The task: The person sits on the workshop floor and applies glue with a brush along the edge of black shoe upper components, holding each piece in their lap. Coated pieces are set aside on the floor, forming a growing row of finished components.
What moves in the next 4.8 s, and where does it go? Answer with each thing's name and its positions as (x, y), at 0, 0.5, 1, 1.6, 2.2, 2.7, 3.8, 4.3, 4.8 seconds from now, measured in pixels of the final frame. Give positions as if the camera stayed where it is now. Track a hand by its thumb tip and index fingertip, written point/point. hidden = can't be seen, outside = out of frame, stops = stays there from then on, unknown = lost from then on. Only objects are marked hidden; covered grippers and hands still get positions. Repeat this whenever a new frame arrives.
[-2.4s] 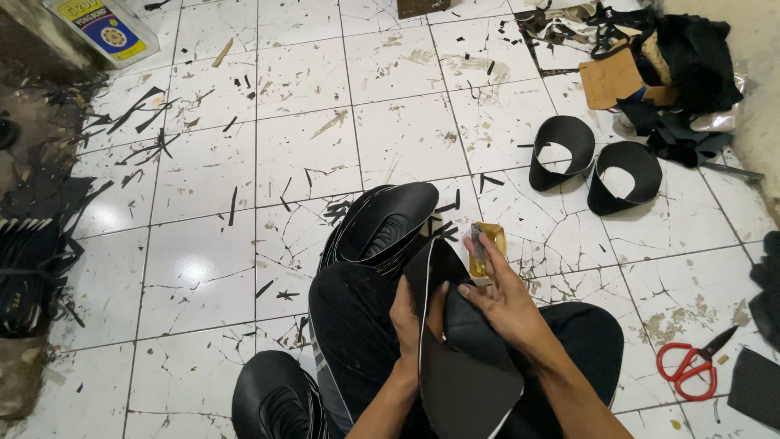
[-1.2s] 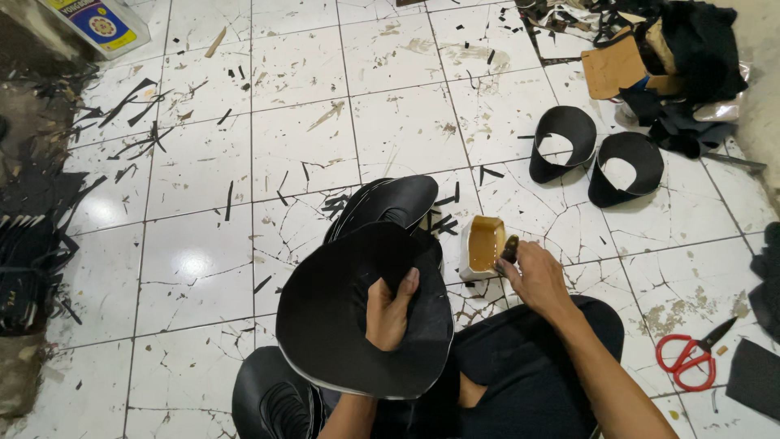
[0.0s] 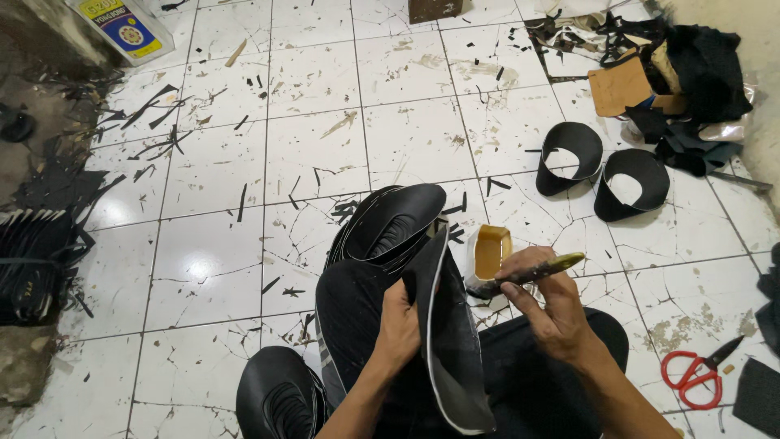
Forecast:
glue brush with yellow-tipped handle: (528, 273) (516, 290) (532, 248) (510, 257) (532, 279) (503, 254) (519, 271) (551, 293) (526, 302)
black shoe upper: (448, 329) (450, 330) (427, 339) (410, 352) (431, 342) (435, 342) (431, 338) (403, 328) (408, 322)
left hand: (432, 278)/(441, 283) (418, 277)/(432, 262) (405, 274)/(394, 252) (413, 288)/(401, 263) (444, 293)/(438, 268) (445, 294)/(441, 271) (455, 322)/(454, 293) (444, 321)/(435, 295) (437, 303)/(438, 296)
right hand: (506, 286)/(501, 280) (494, 302)/(494, 297) (512, 257)/(508, 254) (501, 264)/(508, 261) (497, 282)/(497, 273) (491, 268)/(482, 272) (497, 282)/(493, 278) (522, 303)/(519, 294) (499, 307)/(502, 295)

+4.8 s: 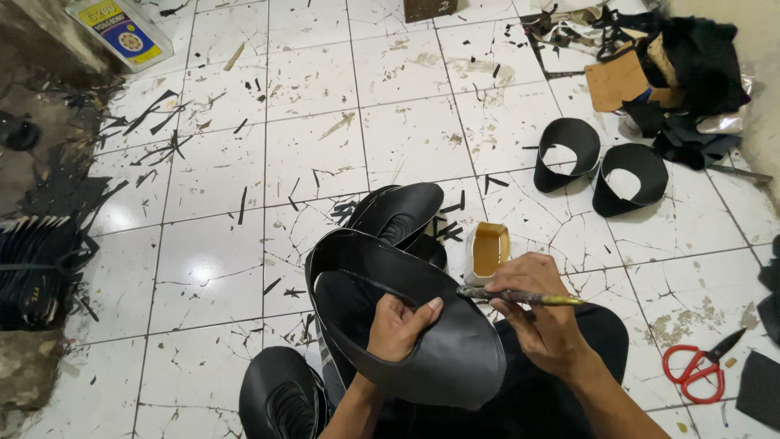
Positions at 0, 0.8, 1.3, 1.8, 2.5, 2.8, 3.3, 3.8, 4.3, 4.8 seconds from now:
glue brush with yellow-tipped handle: (519, 296) (497, 251) (527, 244) (504, 265) (534, 235) (495, 254) (528, 256) (513, 269) (508, 301) (483, 309)
black shoe upper: (405, 320) (373, 349) (376, 340) (383, 343) (382, 328) (381, 310) (396, 308) (400, 308) (405, 299) (410, 290)
left hand: (434, 300)/(435, 293) (419, 316)/(403, 348) (415, 308)/(426, 319) (422, 309)/(433, 324) (423, 304)/(413, 318) (423, 308)/(424, 297) (443, 300)/(441, 302) (439, 291)/(428, 301) (415, 262)/(415, 280) (412, 259)/(410, 267)
right hand: (493, 302)/(495, 290) (488, 254)/(490, 243) (512, 255)/(509, 250) (482, 274)/(483, 263) (512, 240)/(508, 236) (482, 256)/(486, 251) (500, 262)/(496, 253) (494, 280)/(488, 276) (488, 311)/(484, 311) (474, 320)/(472, 317)

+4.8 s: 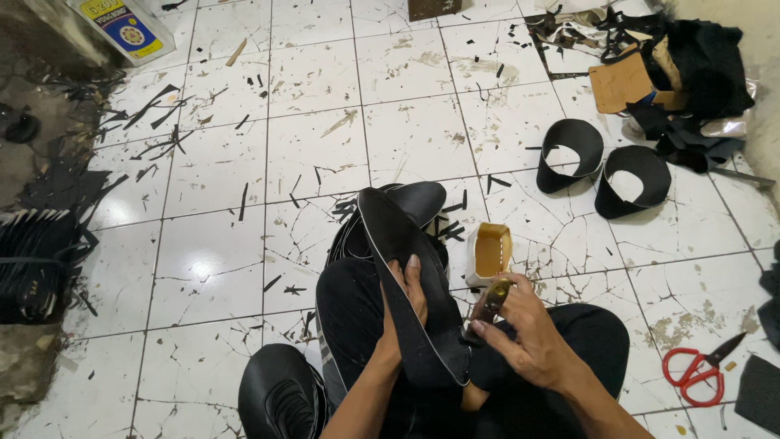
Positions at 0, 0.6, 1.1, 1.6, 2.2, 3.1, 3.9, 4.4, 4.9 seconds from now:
glue brush with yellow-tipped handle: (486, 311) (567, 273) (549, 220) (551, 102) (528, 154) (590, 263) (529, 261) (514, 270) (524, 268)
black shoe upper: (412, 290) (366, 271) (462, 197) (521, 111) (512, 132) stops
black shoe upper: (414, 204) (414, 204) (414, 204) (413, 188) (421, 142) (518, 236) (376, 326) (384, 311) (391, 335)
left hand: (414, 260)/(413, 268) (391, 239)/(394, 239) (434, 227)/(435, 215) (427, 234)/(417, 223) (400, 200)/(403, 198) (467, 279)/(481, 278) (438, 278)/(446, 275) (444, 275)/(448, 272) (435, 284)/(438, 270)
right hand: (477, 323)/(475, 319) (533, 275)/(531, 253) (489, 239)/(563, 203) (513, 101)/(590, 67) (489, 163)/(548, 135) (518, 295)/(605, 222) (490, 290)/(533, 233) (489, 294)/(515, 237) (488, 306)/(513, 240)

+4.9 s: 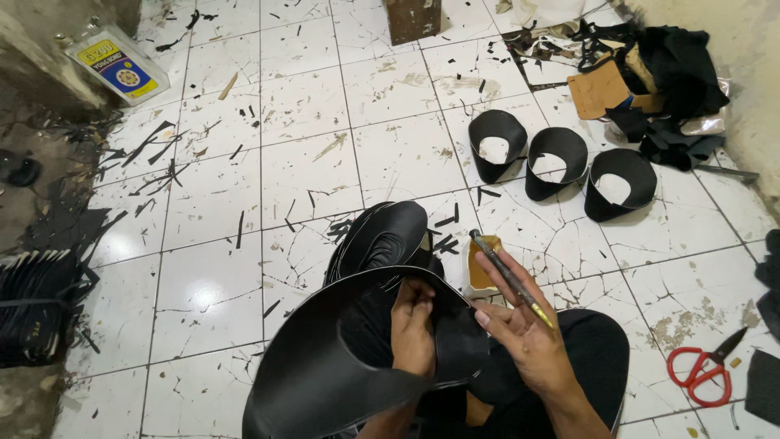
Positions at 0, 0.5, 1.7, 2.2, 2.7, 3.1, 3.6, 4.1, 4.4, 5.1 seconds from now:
glue brush with yellow-tipped handle: (511, 278) (500, 262) (439, 301) (447, 311) (459, 290) (458, 303) (528, 260) (465, 263) (511, 248) (498, 263)
black shoe upper: (368, 354) (403, 339) (401, 323) (405, 307) (371, 309) (380, 322) (423, 311) (466, 359) (400, 291) (375, 290)
left hand: (428, 299)/(430, 286) (455, 306)/(443, 278) (412, 294)/(404, 266) (410, 295)/(395, 256) (421, 287)/(414, 252) (397, 285)/(409, 263) (415, 280)/(384, 260) (445, 298)/(422, 275) (436, 292)/(422, 311) (401, 286)/(403, 308)
right hand: (479, 318)/(498, 252) (467, 305)/(502, 238) (431, 302)/(424, 287) (444, 318)/(429, 303) (441, 291)/(442, 271) (447, 328)/(440, 311) (507, 261)/(506, 247) (450, 312)/(459, 244) (493, 251)/(494, 242) (491, 270)/(498, 265)

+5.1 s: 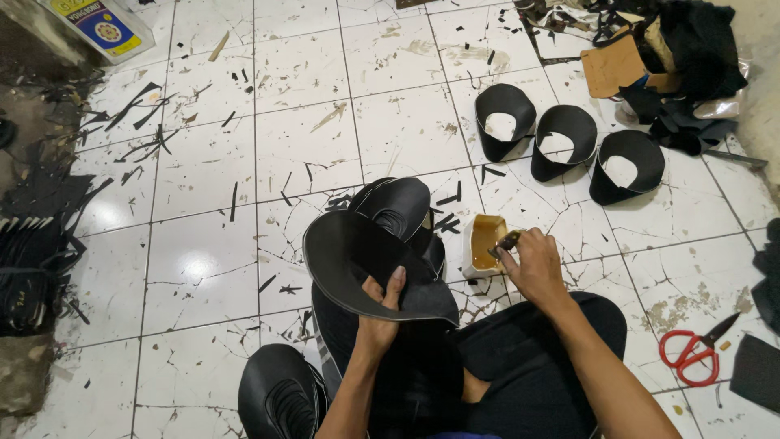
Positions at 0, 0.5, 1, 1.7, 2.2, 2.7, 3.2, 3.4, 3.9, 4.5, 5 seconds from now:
glue brush with yellow-tipped handle: (505, 244) (542, 260) (517, 277) (503, 271) (491, 280) (517, 235) (508, 234) (516, 251) (519, 262) (499, 246) (563, 284)
black shoe upper: (378, 268) (388, 241) (379, 251) (441, 332) (443, 325) (451, 312) (399, 333) (410, 329) (430, 328) (428, 329) (421, 365)
left hand: (405, 265)/(406, 287) (431, 277)/(438, 296) (431, 280)/(443, 289) (419, 272)/(431, 259) (404, 266)/(413, 249) (389, 257)/(395, 251) (366, 265)/(387, 262) (384, 259)/(399, 252) (406, 260)/(427, 257) (397, 266)/(424, 261) (452, 371)/(457, 362)
right hand: (497, 251)/(504, 246) (514, 274)/(516, 259) (487, 281)/(488, 268) (482, 283)/(481, 271) (471, 292)/(472, 283) (499, 243)/(498, 237) (495, 245)/(500, 237) (506, 266)/(516, 264) (491, 268)/(489, 257) (487, 267)/(477, 268) (538, 296)/(531, 286)

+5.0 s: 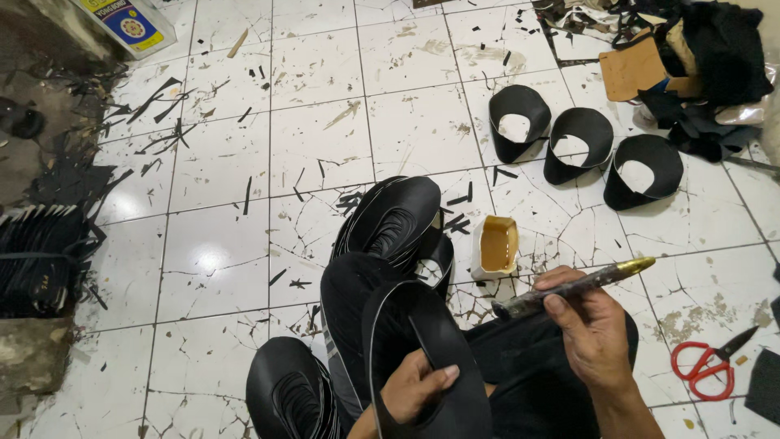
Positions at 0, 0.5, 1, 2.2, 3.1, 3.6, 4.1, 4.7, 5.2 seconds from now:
glue brush with yellow-tipped handle: (573, 288) (517, 264) (539, 283) (517, 308) (519, 244) (493, 261) (508, 284) (524, 284) (549, 266)
black shoe upper: (427, 363) (432, 335) (415, 327) (400, 307) (372, 328) (387, 329) (377, 344) (386, 333) (389, 317)
left hand: (458, 371)/(464, 363) (458, 318)/(453, 283) (445, 313)/(439, 280) (419, 286)/(412, 268) (410, 301)/(415, 319) (425, 309)/(418, 338) (410, 293)/(412, 328) (416, 289)/(416, 318) (420, 284)/(414, 298)
right hand: (547, 300)/(540, 289) (496, 277)/(494, 266) (513, 296)/(509, 286) (499, 315)/(494, 302) (510, 256)/(513, 253) (480, 275)/(480, 265) (494, 299)/(489, 287) (493, 288)/(495, 277) (521, 275)/(515, 266)

